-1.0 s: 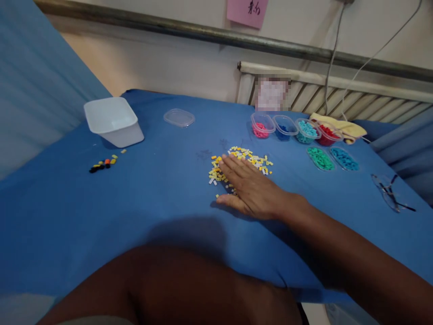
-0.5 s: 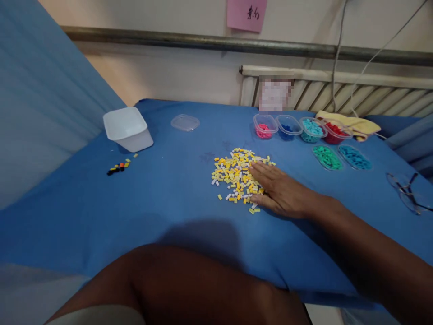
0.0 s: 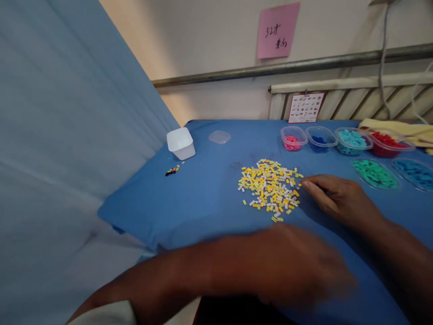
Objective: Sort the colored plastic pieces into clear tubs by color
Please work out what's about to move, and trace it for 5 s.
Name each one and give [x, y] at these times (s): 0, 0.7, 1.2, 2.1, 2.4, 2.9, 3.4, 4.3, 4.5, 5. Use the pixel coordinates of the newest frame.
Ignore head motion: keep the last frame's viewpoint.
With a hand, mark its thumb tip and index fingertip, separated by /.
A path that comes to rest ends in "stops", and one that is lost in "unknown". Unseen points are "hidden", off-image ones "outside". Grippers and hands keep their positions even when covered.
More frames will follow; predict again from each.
clear plastic lid: [219, 136] [219, 135] [247, 129] [331, 167] [324, 165] stops
pile of yellow and white plastic pieces: [270, 187] [270, 187] [270, 187] [279, 182] [271, 173] [274, 179] stops
small yellow plastic piece: hidden hidden hidden hidden hidden hidden hidden [288, 185] [288, 186] [338, 167]
right hand: [305, 187]/[300, 189] [296, 191]/[300, 201] [302, 182]/[298, 180] [348, 168]/[357, 164] [307, 185]/[301, 170] [299, 191]/[293, 191] [299, 191]/[295, 191] [288, 193]/[284, 186] [287, 193]/[283, 191] [345, 171]/[339, 164]

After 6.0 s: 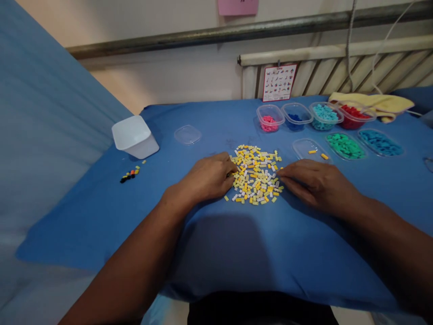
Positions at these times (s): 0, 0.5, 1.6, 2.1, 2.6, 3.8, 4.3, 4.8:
left hand: [233, 177]/[233, 179] [231, 174]/[231, 174] [244, 189]/[248, 194] [247, 181]/[251, 185] [252, 180]/[252, 180] [254, 158]/[252, 157] unknown
right hand: [284, 181]/[275, 181] [287, 177]/[278, 175] [275, 192]/[263, 189] [271, 190]/[262, 189] [267, 189]/[270, 195] [301, 150]/[299, 147] [312, 148]/[306, 144] [276, 165]/[269, 165]

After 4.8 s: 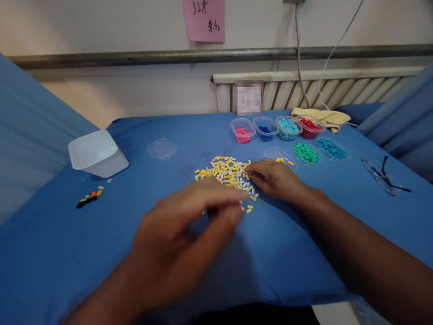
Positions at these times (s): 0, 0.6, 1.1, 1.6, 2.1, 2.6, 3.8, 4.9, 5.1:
left hand: [231, 196]/[238, 188] [228, 170]/[233, 176] [233, 167]/[235, 171] [241, 176]/[240, 180] [238, 173]/[238, 178] [242, 175]/[240, 180] [245, 155]/[247, 160] [221, 182]/[227, 186] [222, 187]/[228, 189]
right hand: [251, 176]/[245, 177] [275, 159]/[270, 155] [267, 170]/[260, 169] [275, 161]/[269, 158] [276, 160]/[269, 158] [259, 170]/[251, 168] [244, 160]/[248, 158] [281, 165]/[273, 166] [263, 175]/[251, 173]

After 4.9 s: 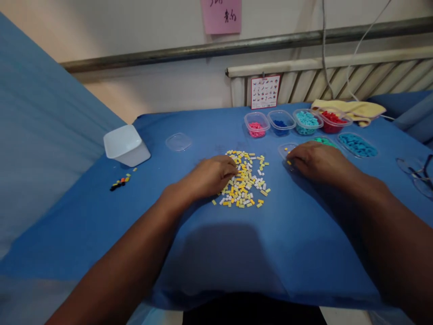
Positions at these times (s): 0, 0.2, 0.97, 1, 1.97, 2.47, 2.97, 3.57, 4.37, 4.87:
left hand: [232, 173]/[237, 178] [232, 178]/[238, 181] [218, 185]/[218, 193] [219, 185]/[218, 193] [238, 177]/[241, 180] [233, 181]/[237, 181] [240, 190]/[244, 194] [241, 190]/[244, 196] [245, 189]/[244, 198] [247, 186]/[244, 194]
right hand: [295, 159]/[286, 160] [275, 168]/[262, 166] [262, 183]/[254, 185] [261, 184]/[253, 186] [258, 178]/[254, 181] [264, 196]/[258, 200] unknown

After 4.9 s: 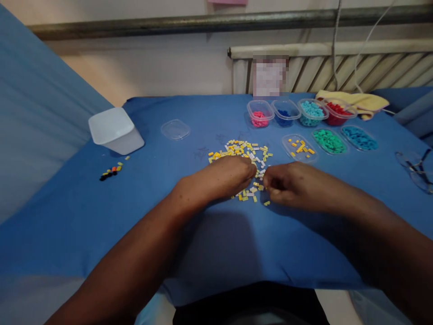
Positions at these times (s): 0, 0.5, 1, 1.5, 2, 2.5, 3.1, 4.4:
left hand: [250, 177]/[246, 185] [267, 169]/[268, 174] [291, 138]/[301, 135] [230, 176]/[235, 179] [223, 193]/[225, 201] [220, 188]/[223, 196] [215, 181]/[223, 182] [220, 201]/[222, 209]
right hand: [275, 190]/[272, 193] [313, 139]/[309, 139] [320, 129]/[314, 128] [260, 184]/[253, 188] [260, 191]/[252, 193] [264, 195]/[252, 195] [244, 200]/[240, 203] [244, 196]/[240, 201]

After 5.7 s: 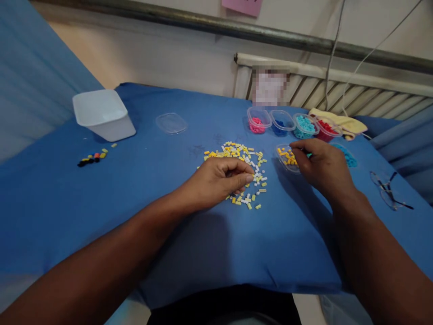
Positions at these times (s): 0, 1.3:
left hand: [256, 179]/[253, 179] [245, 181]/[252, 173]
right hand: [295, 151]/[288, 148] [280, 157]/[273, 155]

